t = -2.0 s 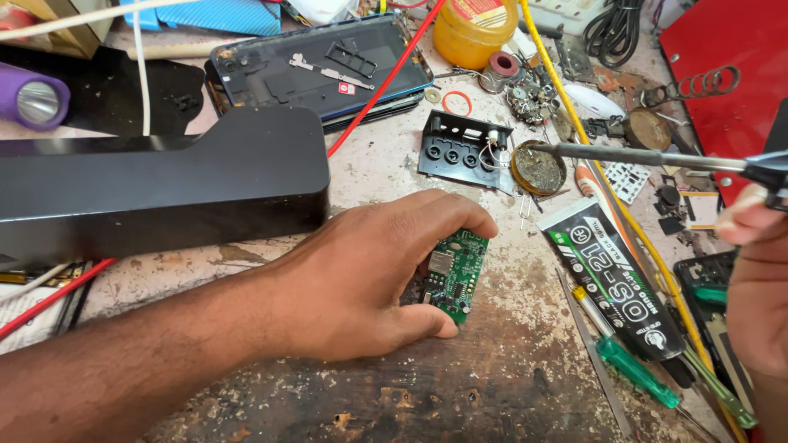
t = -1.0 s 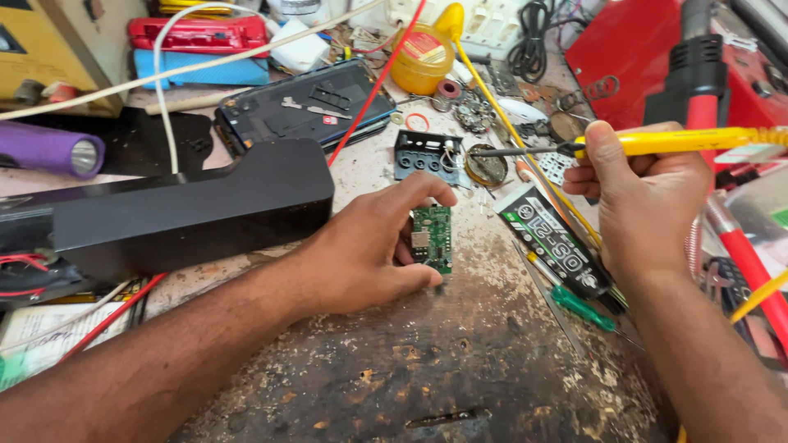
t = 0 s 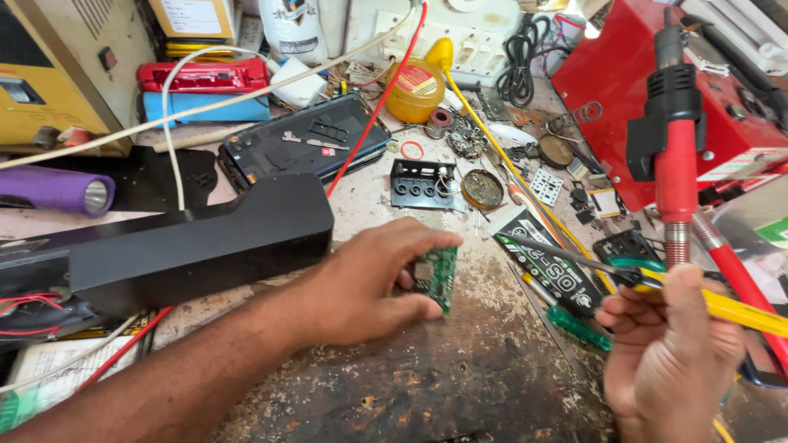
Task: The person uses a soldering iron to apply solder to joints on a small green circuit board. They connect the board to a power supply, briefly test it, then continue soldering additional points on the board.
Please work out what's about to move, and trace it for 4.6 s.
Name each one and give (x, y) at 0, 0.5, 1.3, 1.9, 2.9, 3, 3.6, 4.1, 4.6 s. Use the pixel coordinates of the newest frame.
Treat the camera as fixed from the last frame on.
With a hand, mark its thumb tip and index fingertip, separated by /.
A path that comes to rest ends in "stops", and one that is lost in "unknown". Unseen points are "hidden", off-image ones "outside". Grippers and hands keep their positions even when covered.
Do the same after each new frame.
yellow soldering iron: (689, 293) (753, 311) outside outside (703, 313) (706, 314) (721, 322) (717, 326) (757, 322)
small maroon solder spool: (440, 122) (440, 122) hidden hidden hidden hidden (576, 289) (551, 297) hidden
left hand: (433, 316)/(457, 239) (492, 275)/(495, 221) (476, 123)/(480, 121) (607, 200)/(582, 213) (451, 183)/(448, 156) (448, 167)/(444, 145) (620, 342)/(618, 277) (616, 321)/(602, 313) (517, 175)/(514, 168)
right hand: (685, 268)/(661, 290) (758, 297)/(745, 312) outside outside (629, 313)/(677, 299) (633, 314)/(679, 297) (635, 337)/(699, 312) (645, 331)/(698, 319) (677, 315)/(738, 304)

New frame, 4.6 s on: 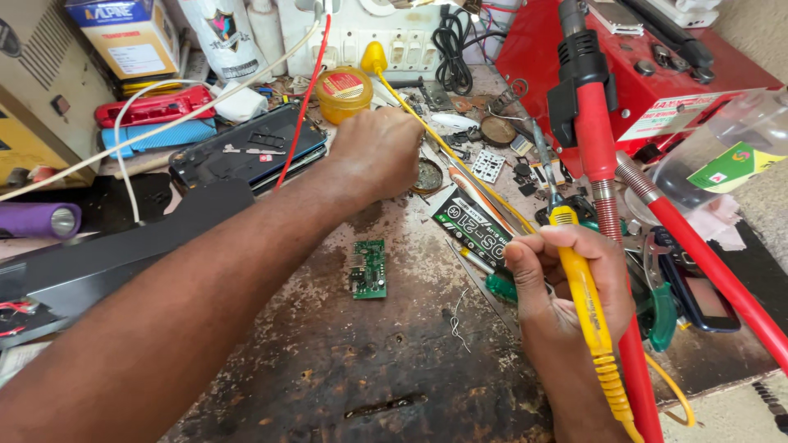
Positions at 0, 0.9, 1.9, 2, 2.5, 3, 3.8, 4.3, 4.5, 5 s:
yellow soldering iron: (571, 246) (577, 247) (589, 246) (591, 245) (595, 237) (579, 247) (511, 255) (571, 239) stops
bent piece of solder wire: (457, 322) (457, 322) hidden hidden hidden (491, 250) hidden hidden hidden hidden
left hand: (402, 152)/(403, 147) (400, 144)/(389, 139) (404, 170)/(417, 167) (390, 151)/(407, 149) (448, 184)/(456, 184) (480, 232)/(495, 240) (450, 265)/(452, 262) (400, 146)/(405, 142) (408, 157)/(406, 150) (420, 162)/(420, 165)
right hand: (512, 252)/(556, 233) (519, 250)/(559, 233) (533, 248)/(579, 233) (536, 248)/(579, 234) (531, 245)/(583, 226) (514, 258)/(565, 233) (464, 277)/(493, 248) (507, 256)/(556, 227) stops

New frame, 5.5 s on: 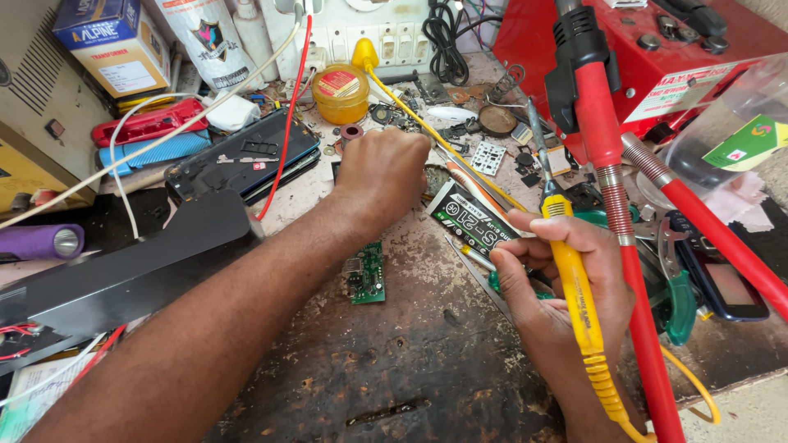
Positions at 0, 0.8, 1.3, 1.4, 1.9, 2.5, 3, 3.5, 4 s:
yellow soldering iron: (563, 234) (416, 135) (431, 126) (433, 124) (435, 126) (433, 128) (462, 137) (343, 232) (427, 288)
left hand: (412, 175)/(412, 163) (388, 157)/(387, 157) (391, 166)/(381, 167) (392, 164)/(383, 165) (392, 160)/(387, 163) (381, 165)/(378, 170) (309, 259)/(311, 252) (298, 277)/(296, 269) (297, 298)/(291, 296)
right hand: (501, 256)/(547, 226) (408, 199)/(402, 121) (396, 193)/(420, 117) (396, 194)/(420, 115) (399, 197)/(423, 117) (390, 200)/(420, 115) (416, 143)/(414, 100) (324, 320)/(320, 223) (386, 303)/(415, 256)

